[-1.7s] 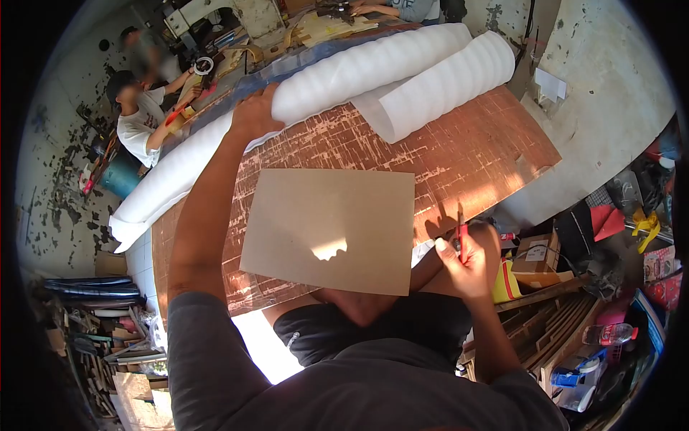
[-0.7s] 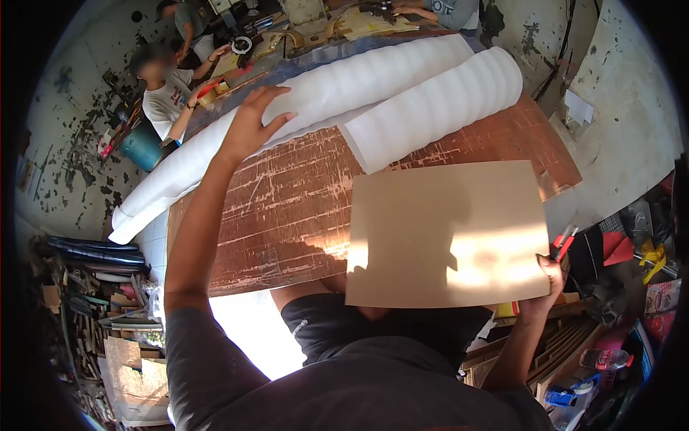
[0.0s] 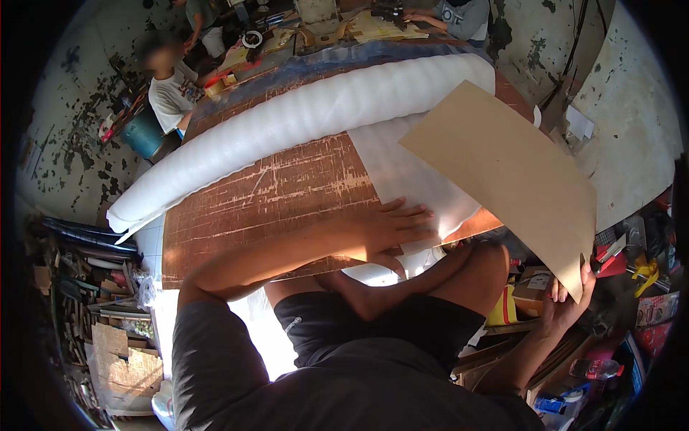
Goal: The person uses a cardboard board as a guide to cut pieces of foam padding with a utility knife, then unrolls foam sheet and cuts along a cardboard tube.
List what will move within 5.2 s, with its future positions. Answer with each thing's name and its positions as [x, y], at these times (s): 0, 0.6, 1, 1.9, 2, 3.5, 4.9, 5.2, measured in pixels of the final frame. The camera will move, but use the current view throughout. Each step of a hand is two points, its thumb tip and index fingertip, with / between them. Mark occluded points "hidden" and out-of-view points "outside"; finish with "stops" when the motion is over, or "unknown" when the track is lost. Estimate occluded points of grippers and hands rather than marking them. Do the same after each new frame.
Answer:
brown cardboard sheet: [508, 172] [463, 181] [441, 165] [423, 175] stops
red utility knife: [610, 256] [535, 238] [496, 213] [457, 228] [455, 227] [510, 188] [510, 185] [509, 195]
left hand: [399, 275]/[435, 230] [407, 291]/[435, 249] [407, 295]/[433, 262] [374, 179]/[364, 150] [373, 170]/[356, 139] stops
right hand: [590, 272]/[582, 269] [507, 236]/[507, 232] [459, 212]/[466, 211] [432, 237]/[439, 240] [432, 236]/[438, 241] [492, 198]/[499, 197] [494, 204]/[496, 197] [492, 214]/[495, 196]

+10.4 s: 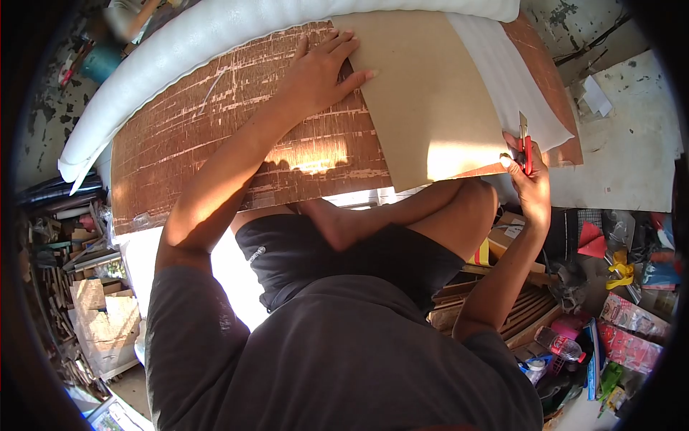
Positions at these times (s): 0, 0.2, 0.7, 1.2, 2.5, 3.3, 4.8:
red utility knife: [526, 147] [524, 145] [522, 145] [522, 146] [465, 25] [461, 22] [513, 130]
left hand: [367, 75]/[354, 38] [370, 73]/[361, 38] [425, 41]/[406, 34] [444, 43]/[418, 3] [446, 51]/[431, 18] stops
right hand: [506, 157]/[512, 137] [508, 155]/[510, 138] [507, 157]/[508, 137] [508, 156]/[508, 137] [466, 37]/[460, 21] [459, 31]/[453, 16] [517, 151]/[514, 123]

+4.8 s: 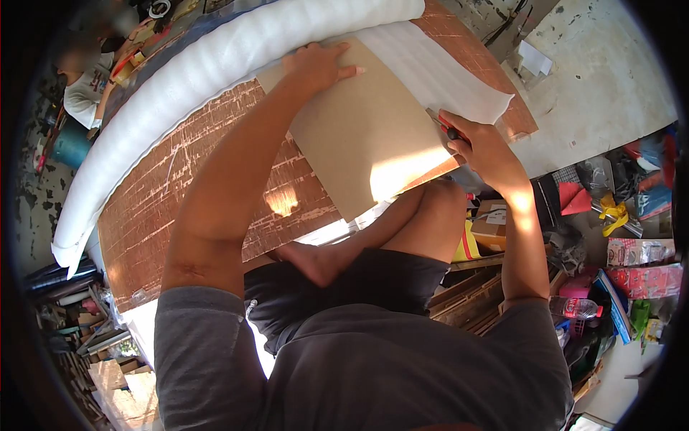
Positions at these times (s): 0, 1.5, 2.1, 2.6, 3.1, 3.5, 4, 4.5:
red utility knife: [446, 127] [396, 24] [380, 24] [377, 25] [377, 23] [377, 25] [380, 25] [410, 23]
right hand: [455, 146]/[446, 119] [416, 24]/[405, 16] [401, 20]/[391, 18] [401, 19]/[386, 18] [403, 18]/[386, 15] [401, 20]/[385, 18] [406, 22]/[389, 18] [432, 22]/[417, 16]

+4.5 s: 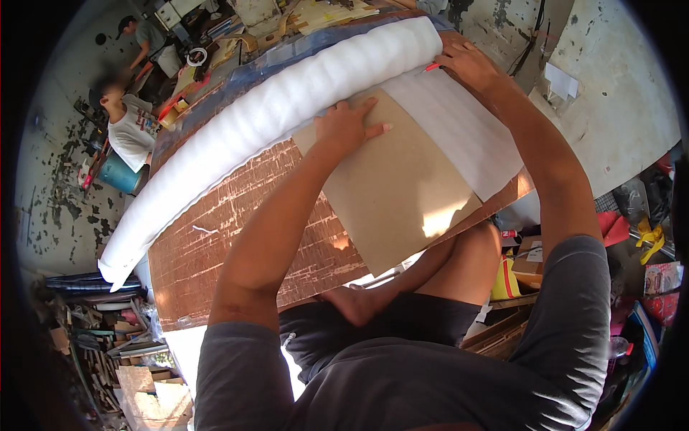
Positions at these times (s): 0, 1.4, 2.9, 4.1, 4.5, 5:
red utility knife: [432, 67] [548, 130] [508, 189] [523, 189] [524, 199] [585, 253]
white foam strip: hidden [470, 114] [440, 146] [461, 134] [455, 140] [513, 171]
left hand: [390, 128]/[372, 99] [389, 128]/[371, 98] [388, 128]/[371, 100] [368, 91]/[357, 48] [368, 86]/[356, 48] [368, 86]/[357, 48]
right hand: [453, 64]/[438, 59] [532, 139]/[535, 136] [498, 199]/[490, 175] [502, 185]/[506, 193] [495, 198]/[502, 208] [557, 243]/[557, 252]

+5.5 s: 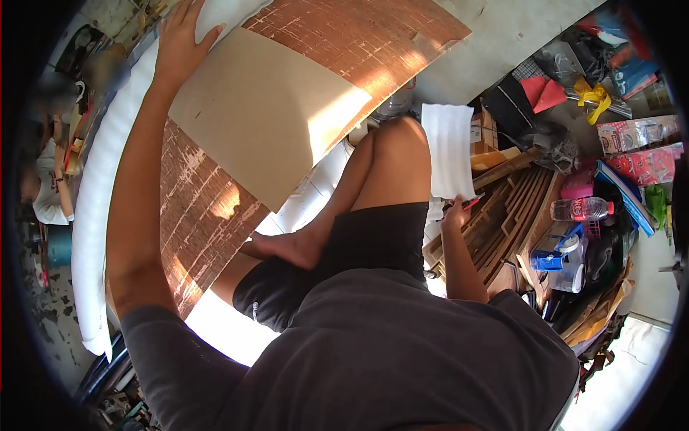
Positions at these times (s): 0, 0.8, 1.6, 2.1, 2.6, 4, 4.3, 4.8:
brown cardboard sheet: [267, 113] [268, 112] [274, 106] [281, 105] [287, 100] stops
red utility knife: [469, 204] [482, 156] [398, 73] [392, 46] [175, 53] [164, 80] [165, 78] [183, 53]
long white foam roll: [108, 145] [127, 136] stops
left hand: [222, 24]/outside [280, 214]/[264, 172] [241, 109]/[226, 83] [235, 81]/[225, 68] stops
right hand: [457, 196]/[463, 196] [468, 150]/[468, 150] [389, 98]/[398, 81] [388, 68]/[386, 50] [187, 46]/[186, 40] [171, 66]/[166, 67] [174, 63]/[171, 64] [195, 34]/[193, 35]

